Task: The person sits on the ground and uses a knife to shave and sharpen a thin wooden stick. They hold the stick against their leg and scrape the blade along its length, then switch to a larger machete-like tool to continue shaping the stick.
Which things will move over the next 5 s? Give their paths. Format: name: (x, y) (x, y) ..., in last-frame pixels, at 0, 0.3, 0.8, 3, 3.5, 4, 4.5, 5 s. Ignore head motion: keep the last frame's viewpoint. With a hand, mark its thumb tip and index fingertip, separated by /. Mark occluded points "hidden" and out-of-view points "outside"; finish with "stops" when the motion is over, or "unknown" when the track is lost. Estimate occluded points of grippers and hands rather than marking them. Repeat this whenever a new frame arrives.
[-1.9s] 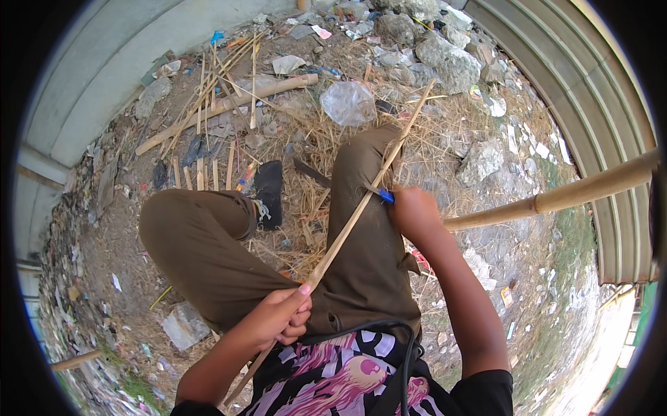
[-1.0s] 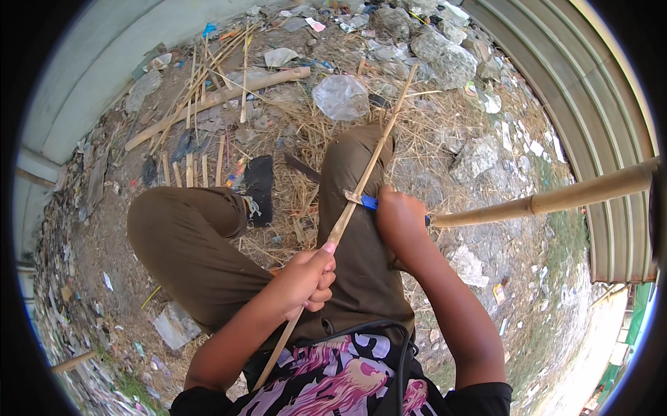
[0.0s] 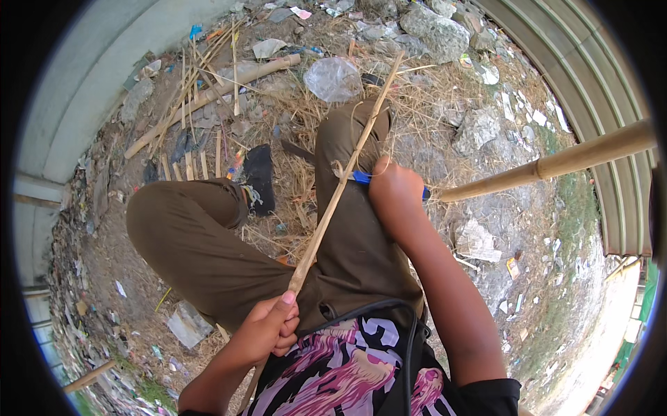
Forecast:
thin bamboo stick: (323, 226) (323, 228) (311, 191) (179, 81) (170, 90) (175, 92) (171, 89) (167, 91)
small blue-handled knife: (364, 179) (364, 182) (384, 139) (359, 191) stops
long dark machete: (300, 153) (300, 153) (300, 153) (251, 110) (249, 127) (219, 125) (276, 124) (237, 118)
left hand: (289, 290)/(288, 320) (287, 302)/(287, 329) (258, 281)/(264, 251) (69, 87)/(133, 78) (57, 113)/(113, 98) (59, 114)/(115, 100) (61, 105)/(116, 95) (52, 104)/(110, 94)
right hand: (382, 170)/(386, 173) (380, 171)/(382, 175) (372, 152)/(391, 164) (271, 147)/(280, 163) (261, 153)/(273, 163) (261, 161)/(274, 171) (286, 149)/(295, 163) (267, 162)/(276, 174)

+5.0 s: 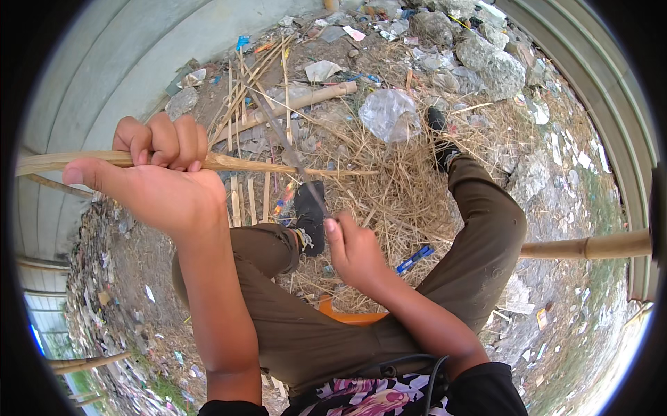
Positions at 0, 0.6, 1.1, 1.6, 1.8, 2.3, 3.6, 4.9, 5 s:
thin bamboo stick: (221, 162) (227, 163) (229, 162) (242, 158) (248, 157) (234, 164) (237, 160) (167, 202) (170, 206)
long dark machete: (297, 164) (324, 181) (321, 183) (321, 184) (358, 179) (325, 182) (352, 184) (396, 181) (399, 187)
left hand: (59, 182)/(142, 158) (73, 166)/(152, 156) (77, 157)/(152, 159) (71, 159)/(159, 157) (70, 170)/(161, 161) (73, 171)/(156, 165) (74, 180)/(153, 173) (32, 262)/(53, 234) (42, 267)/(61, 242)
right hand: (330, 223)/(338, 232) (336, 216)/(341, 227) (336, 215)/(340, 227) (342, 210)/(347, 218) (362, 202)/(363, 216) (342, 212)/(344, 224) (361, 198)/(360, 212) (390, 210)/(400, 214) (391, 216)/(402, 218)

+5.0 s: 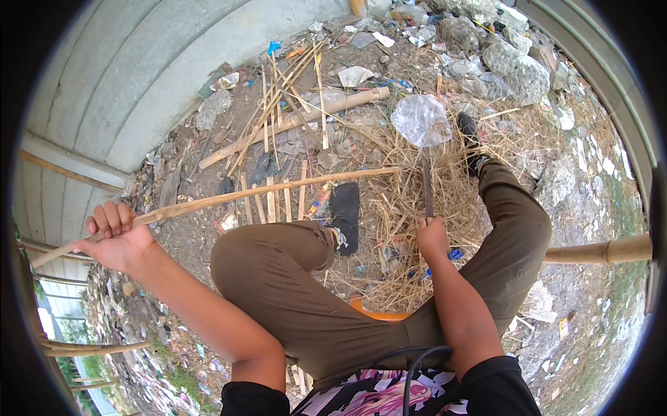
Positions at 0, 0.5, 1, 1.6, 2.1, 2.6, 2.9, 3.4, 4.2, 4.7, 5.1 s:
thin bamboo stick: (208, 202) (211, 221) (257, 168) (331, 104) (406, 91) (412, 95) (424, 86) (403, 78) (376, 77) (387, 75) (387, 85)
long dark machete: (428, 191) (445, 177) (406, 182) (414, 170) (453, 147) (486, 127) (435, 170) (433, 158) (419, 176) (422, 181) (414, 204)
left hand: (69, 252)/(92, 229) (60, 248)/(90, 236) (90, 105)/(122, 134) outside/(215, 0) unknown
right hand: (420, 220)/(430, 223) (430, 198)/(424, 212) (402, 223)/(393, 245) (422, 213)/(412, 236) (457, 195)/(439, 217) (488, 184)/(463, 207) (448, 208)/(436, 231) (440, 208)/(432, 227) (427, 208)/(422, 230) (420, 221)/(427, 230) (415, 229)/(420, 236)

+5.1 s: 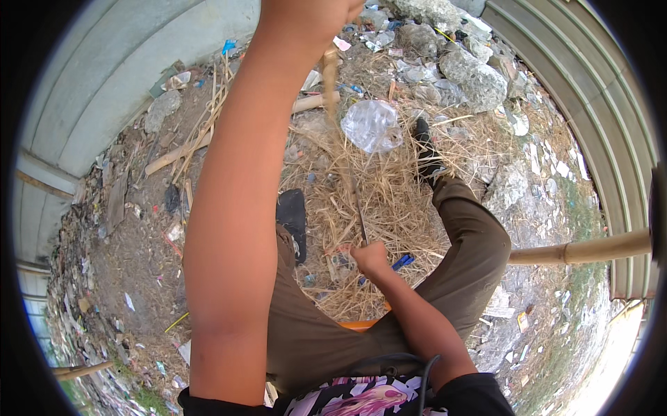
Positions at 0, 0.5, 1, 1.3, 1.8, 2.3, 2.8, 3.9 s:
thin bamboo stick: (332, 102) (318, 103) (298, 118) (287, 103) (286, 109) (281, 105) (287, 109) (270, 122)
long dark machete: (360, 213) (384, 214) (483, 99) (360, 187) (362, 193) (354, 202) (357, 211) (367, 170)
right hand: (362, 238)/(367, 245) (366, 231)/(374, 239) (398, 167)/(404, 191) (361, 228)/(369, 238) (366, 224)/(373, 231) (357, 232)/(361, 242) (352, 241)/(359, 252) (361, 224)/(366, 237)

